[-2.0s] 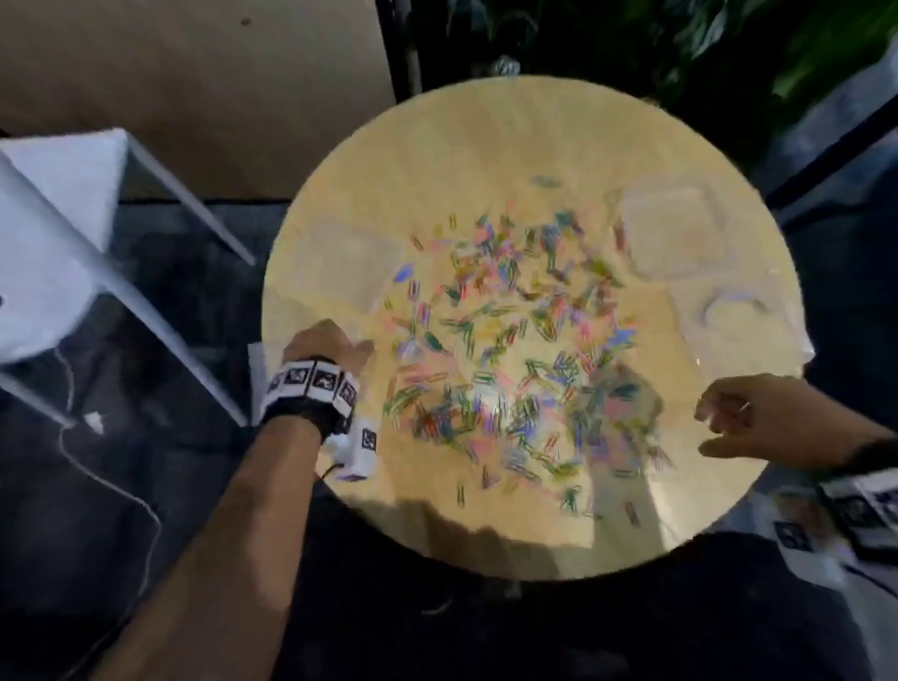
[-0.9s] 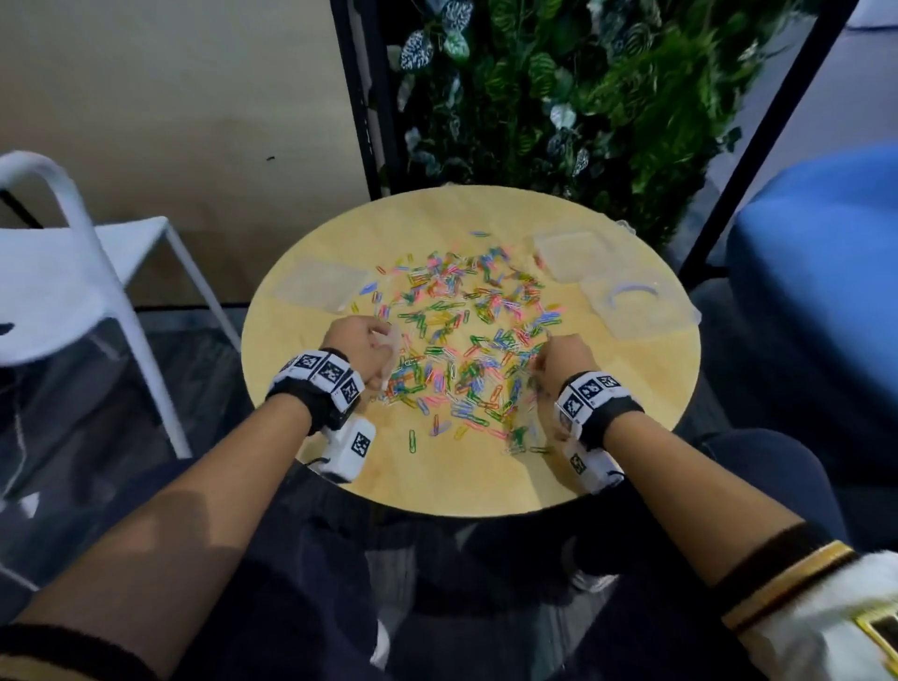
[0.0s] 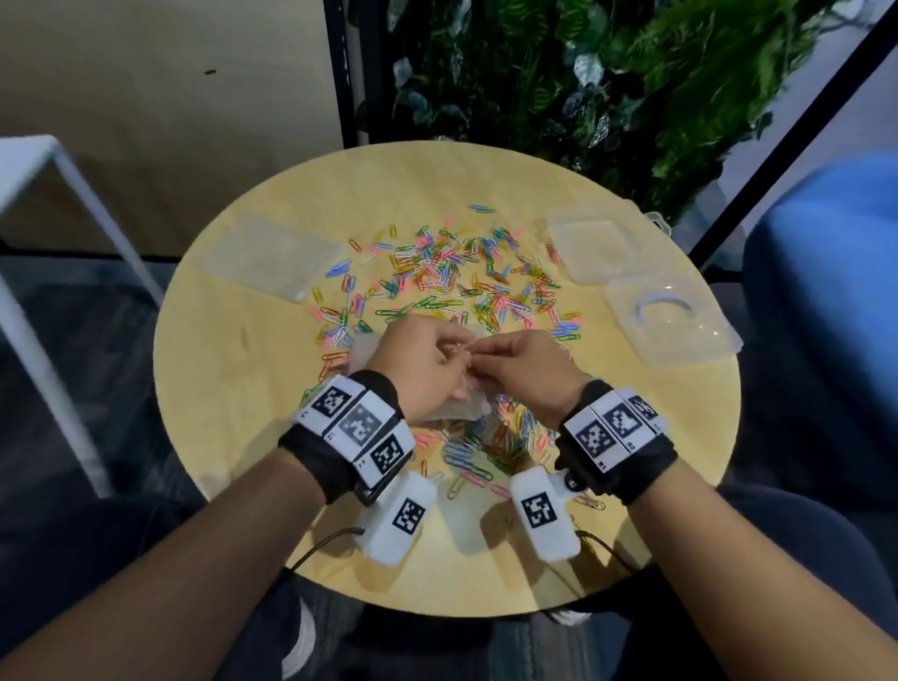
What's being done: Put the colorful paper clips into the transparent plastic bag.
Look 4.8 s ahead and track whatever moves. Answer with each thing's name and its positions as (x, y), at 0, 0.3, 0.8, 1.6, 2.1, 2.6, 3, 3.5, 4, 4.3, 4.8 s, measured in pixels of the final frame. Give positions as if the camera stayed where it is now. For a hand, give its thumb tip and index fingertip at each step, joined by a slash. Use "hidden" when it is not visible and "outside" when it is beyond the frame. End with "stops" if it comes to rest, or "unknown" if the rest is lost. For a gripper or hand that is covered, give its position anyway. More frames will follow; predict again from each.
transparent plastic bag: (452, 396) (450, 402) (452, 381) (461, 392) (453, 399) (450, 400) (449, 368) (441, 376) (452, 387) (453, 398) (464, 407)
bunch of colorful paper clips: hidden hidden (527, 390) (544, 326) (468, 368) hidden hidden hidden hidden hidden hidden
bunch of colorful paper clips: hidden hidden hidden hidden hidden hidden (521, 482) (525, 437) (540, 366) (472, 362) hidden
left hand: (461, 346)/(470, 332) (460, 352)/(468, 329) (453, 349)/(460, 324) (458, 363)/(466, 343) (461, 345)/(479, 334) (461, 342)/(473, 328) (443, 332)/(458, 319) (431, 346)/(448, 332) (435, 351)/(450, 344) (453, 343)/(464, 335) (467, 351)/(479, 343)
right hand: (473, 363)/(466, 362) (470, 363)/(465, 366) (517, 416)/(527, 366) (543, 332)/(538, 322) (468, 376)/(451, 352) (477, 373)/(459, 363) (555, 514)/(600, 439) (493, 456)/(529, 398) (543, 351)/(543, 354) (478, 355)/(471, 355) (484, 372)/(459, 375)

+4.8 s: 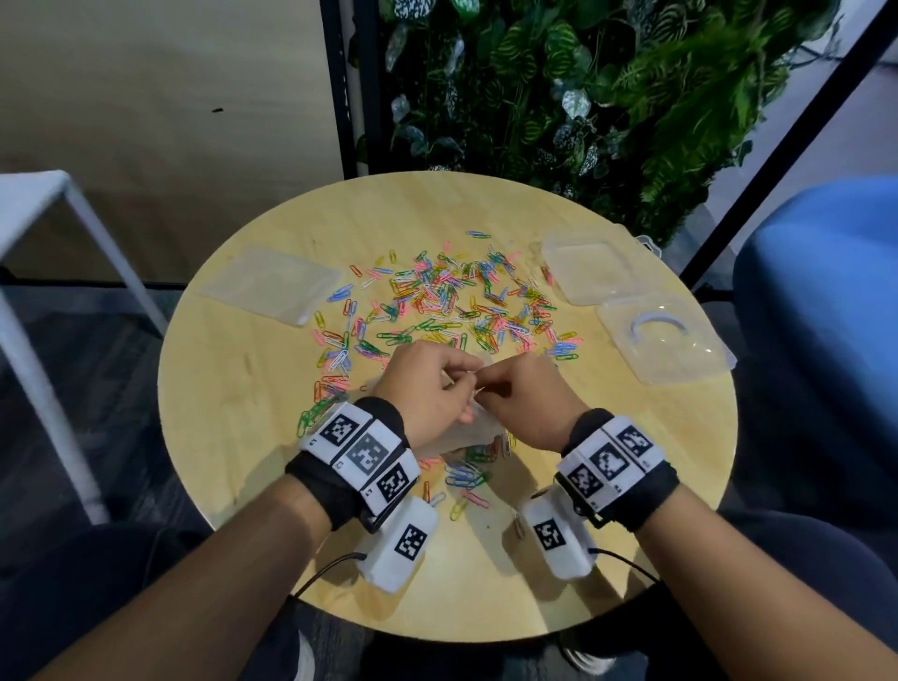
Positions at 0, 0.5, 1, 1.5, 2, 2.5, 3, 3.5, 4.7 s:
transparent plastic bag: (466, 427) (451, 388) (449, 397) (453, 406) (457, 430) (455, 433) (449, 412) (439, 390) (449, 426)
bunch of colorful paper clips: hidden (534, 413) (507, 400) (532, 336) (482, 383) hidden hidden hidden hidden
bunch of colorful paper clips: hidden hidden hidden hidden hidden hidden hidden (480, 420) (473, 384)
left hand: (468, 371)/(480, 363) (443, 348)/(453, 333) (441, 362)/(454, 348) (441, 370)/(452, 361) (465, 370)/(475, 366) (464, 375)/(474, 374) (445, 377)/(457, 374) (424, 357)/(441, 349) (456, 370)/(468, 372)
right hand: (486, 392)/(461, 395) (540, 460)/(567, 404) (508, 403)/(507, 399) (543, 335)/(523, 334) (483, 394)/(478, 387) (495, 411)/(468, 409) (534, 592)/(578, 505) (457, 444)/(479, 391) (469, 399)/(467, 403)

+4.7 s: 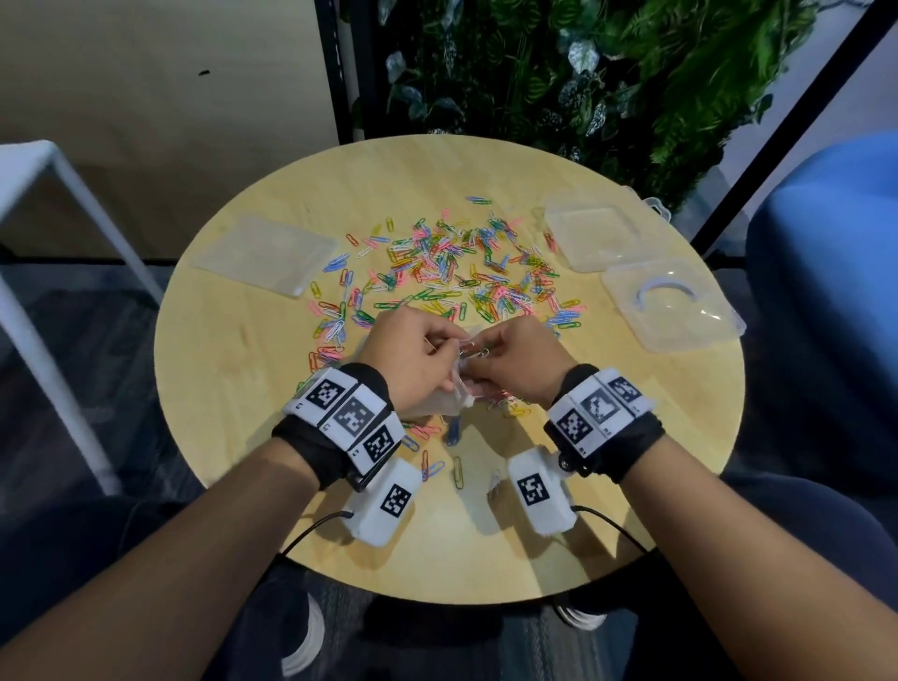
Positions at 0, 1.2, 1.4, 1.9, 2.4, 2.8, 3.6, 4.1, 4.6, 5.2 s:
transparent plastic bag: (446, 395) (435, 362) (436, 362) (428, 389) (433, 394) (418, 349) (418, 361) (420, 385) (426, 398) (412, 351)
bunch of colorful paper clips: hidden (490, 371) (520, 342) (455, 354) hidden hidden hidden hidden hidden hidden
bunch of colorful paper clips: hidden hidden hidden hidden hidden hidden (490, 363) (450, 355) (450, 366) hidden
left hand: (453, 338)/(466, 340) (423, 329)/(439, 326) (425, 329)/(440, 326) (434, 331)/(448, 333) (440, 336)/(457, 339) (402, 313)/(419, 310) (401, 329)/(420, 328) (420, 331)/(435, 336) (435, 342)/(448, 344) (394, 318)/(412, 319)
right hand: (466, 367)/(465, 372) (502, 365)/(495, 365) (524, 345)/(526, 342) (464, 361)/(447, 351) (466, 375)/(449, 372) (531, 381)/(544, 351) (498, 356)/(502, 356) (456, 346)/(444, 350) (461, 376)/(440, 365) (525, 436)/(553, 367)

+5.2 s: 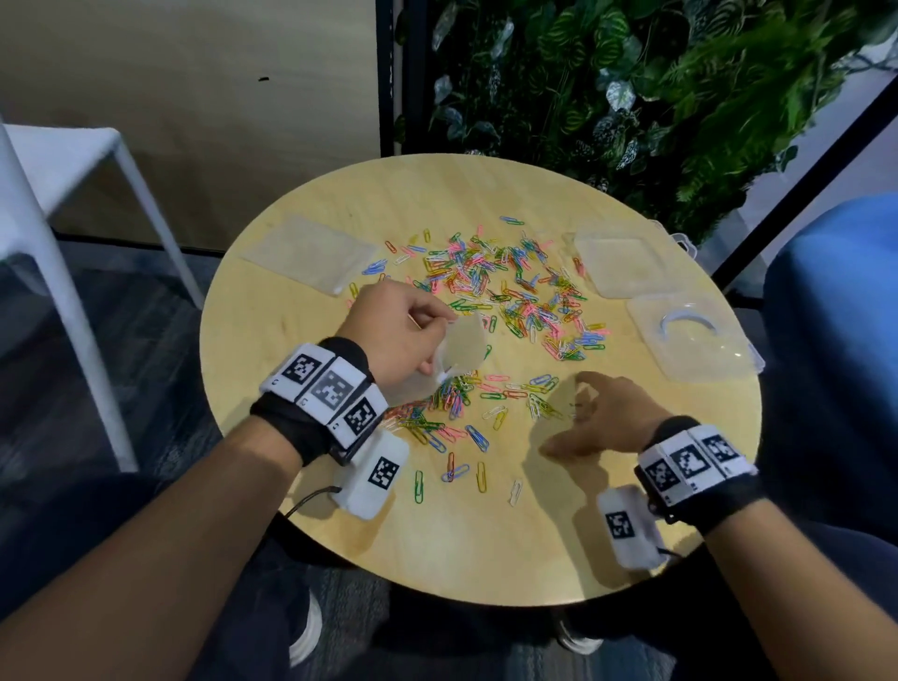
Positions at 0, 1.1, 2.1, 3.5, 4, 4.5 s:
transparent plastic bag: (452, 355) (454, 371) (450, 387) (362, 354) (365, 370) (346, 359)
bunch of colorful paper clips: (539, 390) (519, 346) hidden hidden hidden hidden
bunch of colorful paper clips: hidden hidden hidden (445, 312) (382, 328) hidden
left hand: (438, 322)/(455, 325) (444, 343)/(459, 346) (455, 336)/(467, 340) (349, 316)/(366, 322) (370, 310)/(383, 317) (335, 305)/(348, 305)
right hand: (549, 447)/(578, 385) (523, 336)/(513, 334) (484, 365)/(480, 369) (449, 300)/(440, 300) (379, 342)/(377, 334) (379, 327)/(356, 319)

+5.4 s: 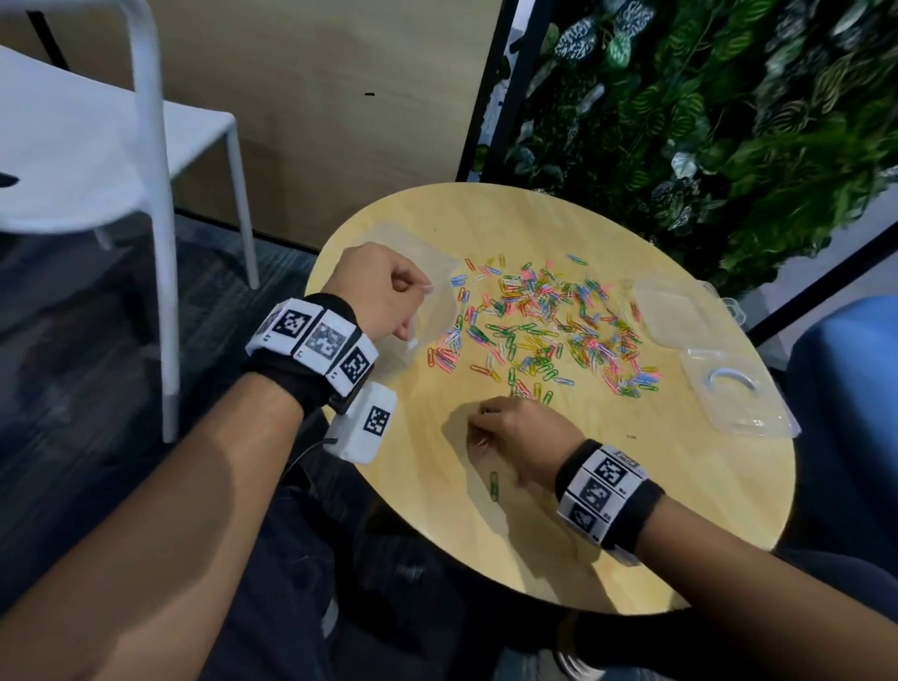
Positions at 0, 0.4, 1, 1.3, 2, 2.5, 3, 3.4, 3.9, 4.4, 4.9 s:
transparent plastic bag: (424, 315) (455, 347) (453, 368) (463, 377) (478, 351) (466, 353) (478, 358) (486, 375) (478, 386) (465, 337) (469, 350)
bunch of colorful paper clips: (523, 359) (542, 337) (480, 340) hidden hidden hidden hidden hidden hidden hidden hidden
bunch of colorful paper clips: hidden hidden hidden hidden (524, 430) (525, 432) (549, 422) (518, 350) hidden hidden hidden
left hand: (421, 286)/(430, 293) (453, 313)/(462, 317) (468, 312)/(478, 317) (480, 323)/(487, 330) (473, 311)/(484, 317) (467, 321)/(476, 326) (473, 329)/(482, 335) (488, 330)/(498, 336) (497, 332)/(507, 336) (457, 296)/(470, 301) (467, 311)/(477, 317)
right hand: (501, 448)/(470, 425) (543, 343)/(537, 334) (483, 354)/(481, 338) (487, 366)/(471, 349) (544, 358)/(532, 340) (490, 465)/(533, 404) (552, 415)/(552, 419) (527, 351)/(514, 345) (505, 373)/(490, 357) (479, 516)/(452, 464) (537, 409)/(514, 380)

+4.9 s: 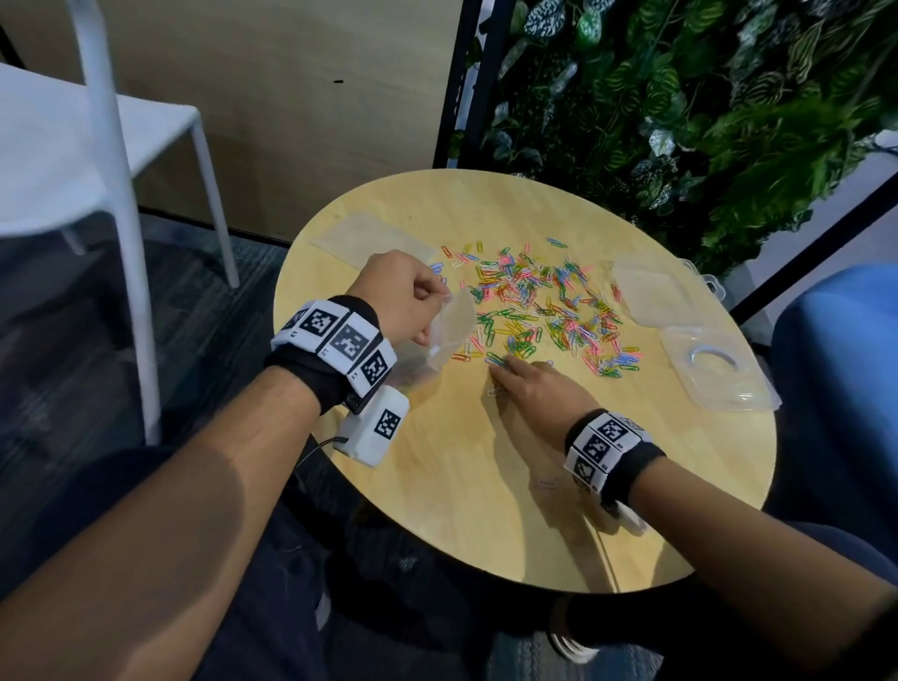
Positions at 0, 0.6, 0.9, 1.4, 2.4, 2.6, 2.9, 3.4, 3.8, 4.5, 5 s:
transparent plastic bag: (441, 337) (466, 346) (459, 368) (468, 341) (467, 341) (474, 347) (498, 351) (500, 346) (487, 337) (494, 343) (476, 369)
bunch of colorful paper clips: hidden (511, 301) (482, 330) hidden hidden hidden hidden hidden hidden hidden hidden
bunch of colorful paper clips: hidden hidden hidden (524, 380) (517, 373) (546, 374) (528, 333) hidden hidden hidden hidden
bunch of colorful paper clips: hidden hidden hidden hidden hidden hidden hidden hidden (564, 358) (551, 320) hidden
left hand: (436, 297)/(448, 303) (469, 309)/(468, 320) (474, 312)/(476, 319) (471, 304)/(472, 315) (470, 307)/(474, 316) (482, 312)/(481, 321) (498, 314)/(502, 322) (502, 308)/(503, 316) (493, 299)/(496, 306) (493, 307)/(499, 312) (495, 307)/(501, 310)
right hand: (517, 394)/(493, 366) (525, 303)/(513, 297) (491, 336)/(482, 326) (516, 409)/(527, 380) (528, 365)/(518, 371) (550, 372)/(551, 377) (539, 333)/(527, 329) (572, 315)/(561, 307) (563, 361)/(565, 349) (560, 316)/(544, 317) (505, 340)/(498, 332)

